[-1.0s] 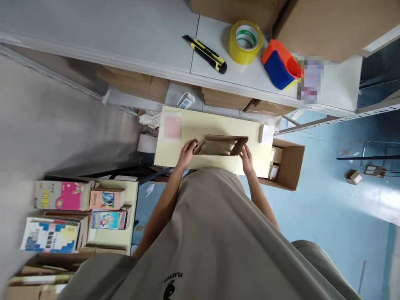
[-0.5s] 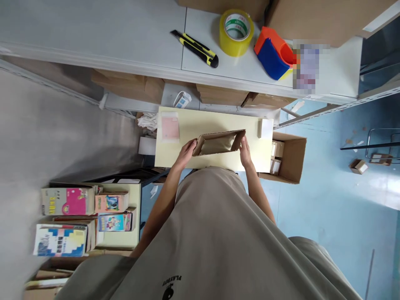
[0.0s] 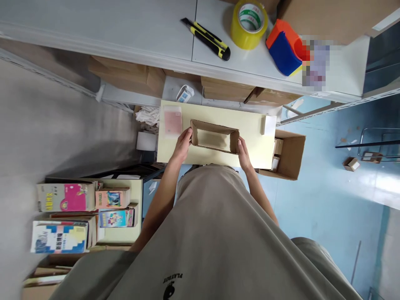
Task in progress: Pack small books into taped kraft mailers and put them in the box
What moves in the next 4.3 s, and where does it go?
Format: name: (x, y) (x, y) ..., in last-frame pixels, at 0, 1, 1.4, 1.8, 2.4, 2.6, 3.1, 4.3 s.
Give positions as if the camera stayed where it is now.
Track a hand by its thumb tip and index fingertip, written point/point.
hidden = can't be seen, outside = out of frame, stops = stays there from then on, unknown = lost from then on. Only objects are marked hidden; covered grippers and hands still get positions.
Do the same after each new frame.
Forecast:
left hand: (191, 128)/(195, 129) (195, 132)/(196, 129) (204, 137)/(199, 132) (201, 136)/(196, 130) (206, 140)/(200, 133) (207, 140)/(200, 123) (203, 139)/(202, 130) (203, 135)/(199, 134)
right hand: (239, 141)/(234, 135) (235, 140)/(236, 131) (236, 139)/(237, 128) (239, 136)/(238, 131) (236, 141)/(237, 141) (235, 140)/(242, 125) (236, 139)/(235, 134) (237, 138)/(236, 140)

